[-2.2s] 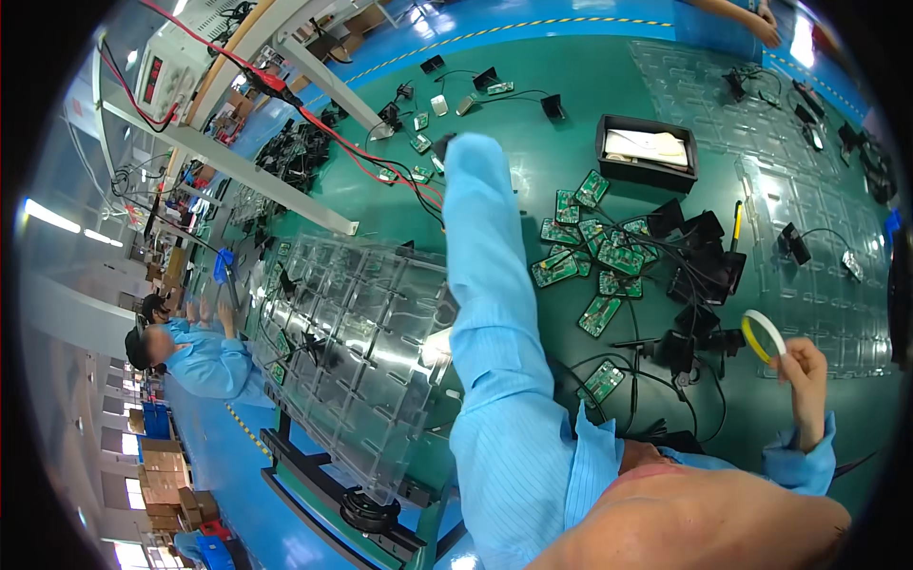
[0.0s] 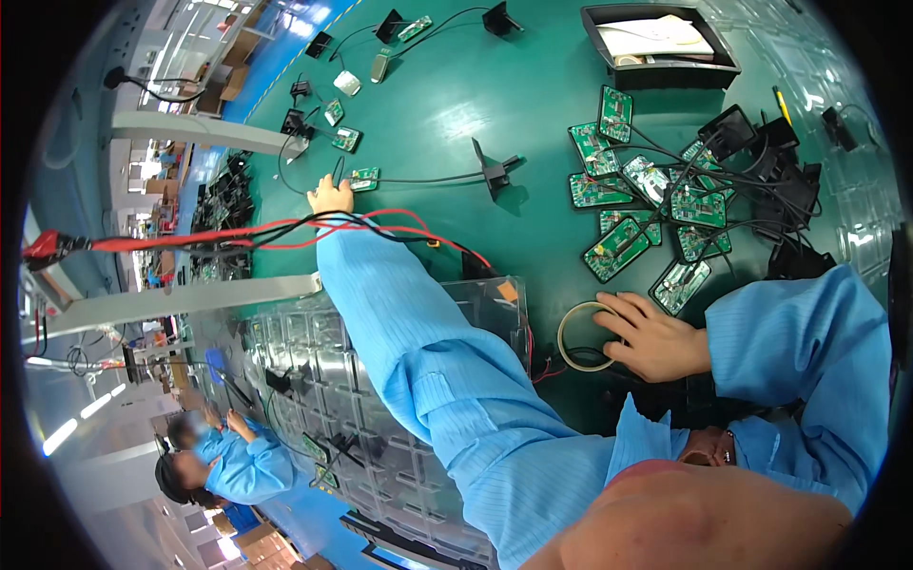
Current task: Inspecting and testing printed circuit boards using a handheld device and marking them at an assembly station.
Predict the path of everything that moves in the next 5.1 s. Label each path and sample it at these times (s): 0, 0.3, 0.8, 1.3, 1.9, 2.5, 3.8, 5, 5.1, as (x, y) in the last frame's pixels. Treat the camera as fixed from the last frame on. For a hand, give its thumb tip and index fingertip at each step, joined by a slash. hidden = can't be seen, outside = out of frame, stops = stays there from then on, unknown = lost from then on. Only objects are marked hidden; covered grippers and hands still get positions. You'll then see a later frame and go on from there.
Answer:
roll of white tape with yellow core: hidden hidden (580, 338) (581, 329) (761, 425) (814, 378) (784, 394) (806, 384) (799, 384)
green circuit board with cable and black mount: (340, 174) (336, 187) (328, 220) (317, 276) stops
left hand: (339, 179)/(325, 178) (325, 210)/(310, 210) (293, 222)/(278, 246) (273, 237)/(264, 222) (657, 564)/(666, 551) (798, 405)/(810, 384) (769, 423)/(769, 420) (779, 427)/(788, 424) (782, 429)/(788, 426)

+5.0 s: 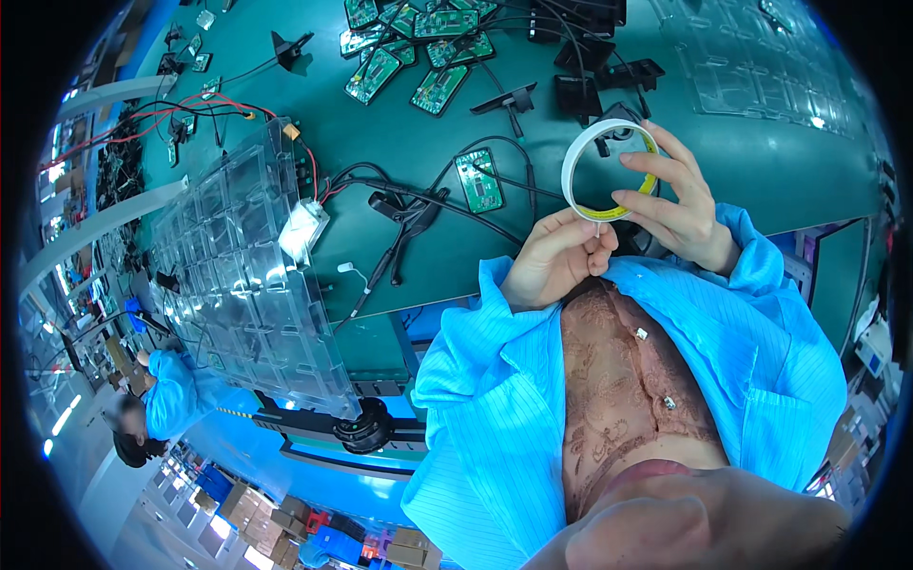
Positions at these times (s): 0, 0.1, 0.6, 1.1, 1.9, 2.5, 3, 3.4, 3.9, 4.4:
roll of white tape with yellow core: (611, 170) (594, 166) (586, 174) (562, 146) (588, 165) (708, 153) stops
green circuit board with cable and black mount: (479, 181) (479, 181) (479, 181) (479, 181) (479, 181) (479, 181) (479, 181) (492, 193) (504, 168) (549, 167)
small strip of white tape: hidden hidden hidden hidden hidden (601, 216) (606, 196) (621, 192) (575, 238) (572, 163)
left hand: (586, 222)/(601, 221) (587, 223)/(597, 220) (560, 215)/(558, 211) (558, 199)/(549, 180) (592, 194)/(598, 191) (590, 223)/(569, 187) (531, 211)/(510, 166) (471, 173)/(474, 146) (484, 149)/(489, 139) (524, 161)/(522, 146)
right hand: (626, 207)/(618, 195) (628, 206)/(619, 188) (604, 224)/(600, 208) (585, 195)/(591, 191) (610, 195)/(610, 193) (655, 183)/(661, 159) (624, 193)/(624, 187) (633, 182)/(633, 181) (586, 238)/(588, 236) (584, 167)/(590, 165)

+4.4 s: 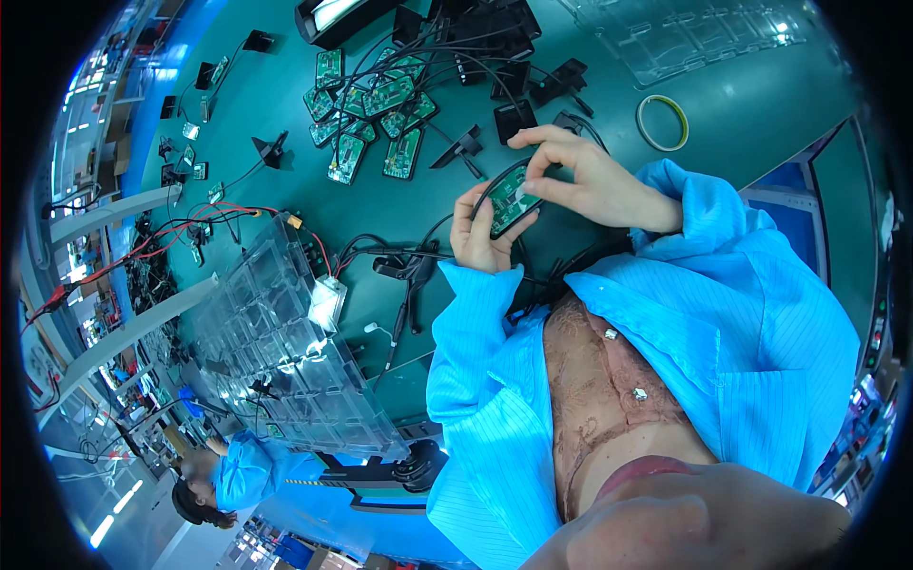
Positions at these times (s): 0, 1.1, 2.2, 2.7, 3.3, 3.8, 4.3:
yellow marker pen: outside outside outside outside outside outside (636, 16)
green circuit board with cable and black mount: (511, 197) (482, 207) (433, 159) (378, 191) (445, 246) (469, 232) (494, 189)
left hand: (486, 200)/(483, 186) (495, 205)/(471, 195) (479, 181)/(448, 157) (380, 212)/(376, 202) (418, 255)/(427, 253) (446, 247)/(450, 233) (475, 207)/(478, 171)
right hand: (533, 189)/(540, 185) (513, 193)/(519, 182) (495, 169)/(500, 166) (567, 136)/(563, 136) (536, 34)/(524, 21) outside (573, 40)/(556, 42)

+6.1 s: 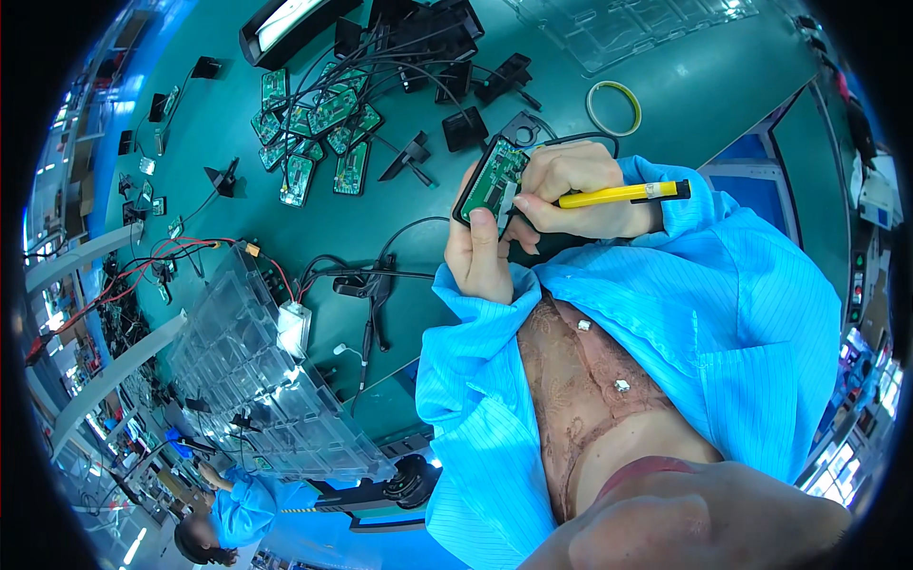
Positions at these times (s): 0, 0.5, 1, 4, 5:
yellow marker pen: (611, 195) (610, 192) (612, 191) (625, 197) (593, 188)
green circuit board with cable and black mount: (492, 184) (491, 184) (490, 185) (490, 189) (462, 201)
left hand: (471, 207)/(479, 170) (469, 206)/(475, 169) (469, 206)/(474, 169) (471, 214)/(475, 174) (435, 223)/(460, 200)

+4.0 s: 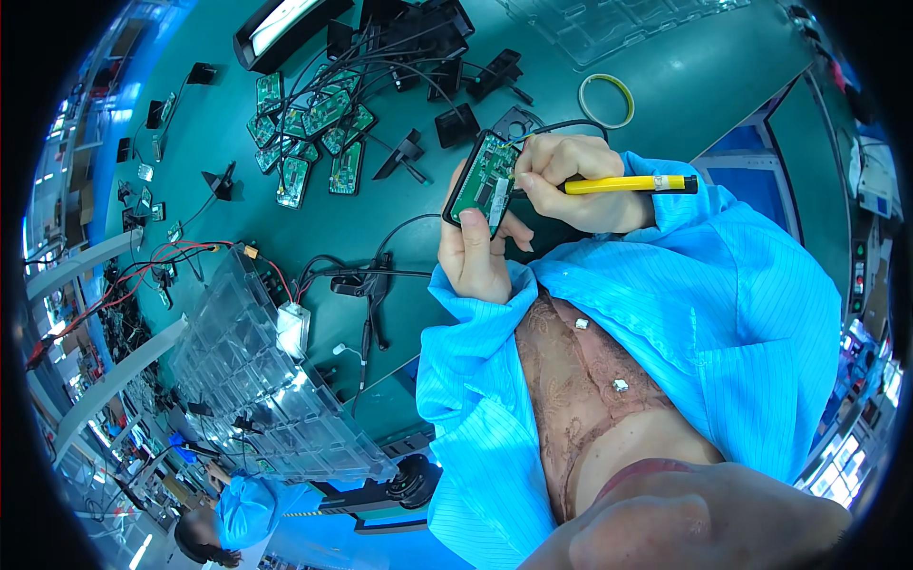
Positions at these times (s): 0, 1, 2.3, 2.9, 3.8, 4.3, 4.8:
roll of white tape with yellow core: (606, 101) (606, 101) (606, 101) (606, 101) (611, 106) outside (269, 32)
yellow marker pen: (616, 184) (575, 179) (662, 73) (589, 6) hidden hidden (307, 3)
green circuit board with cable and black mount: (482, 182) (436, 202) (355, 248) (386, 244) (368, 243) (385, 241) (392, 249)
left hand: (463, 208)/(467, 168) (428, 218)/(454, 195) (327, 288)/(352, 243) (358, 273)/(361, 224) (331, 285)/(338, 250) (358, 273)/(355, 246) (358, 288)/(348, 257)
right hand: (520, 182)/(553, 189) (497, 195)/(526, 200) (672, 76)/(677, 76) (630, 18)/(632, 13) (627, 129)/(627, 106) outside (429, 193)/(413, 196)

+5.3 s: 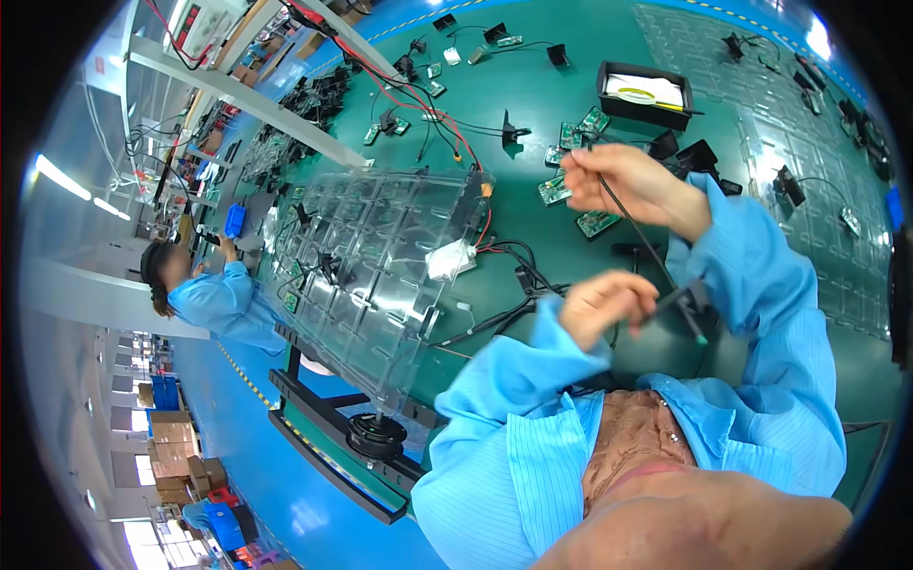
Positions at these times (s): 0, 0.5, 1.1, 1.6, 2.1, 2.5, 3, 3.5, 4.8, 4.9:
black display unit with green-tipped cable: (682, 266) (682, 266) (682, 266) (682, 266) (682, 266) (682, 266) (682, 266) (682, 266) (684, 230) (703, 224)
black test cable with connector: hidden hidden hidden hidden hidden hidden (598, 359) (591, 367) (621, 345) (618, 345)
left hand: (623, 287)/(645, 270) (496, 167)/(494, 152) (337, 104)/(346, 105) (344, 125)/(347, 125) (437, 140)/(426, 142) (468, 109)/(453, 107) (426, 232)/(418, 214) (582, 397)/(587, 371) (619, 360)/(621, 341) (617, 360)/(620, 342)
right hand: (583, 148)/(565, 164) (486, 126)/(480, 146) (558, 285)/(550, 271) (561, 284)/(551, 263) (557, 290)/(549, 268) (551, 296)/(544, 274) (561, 275)/(553, 264) (684, 396)/(685, 392) (692, 277)/(691, 282) (724, 289)/(712, 301)

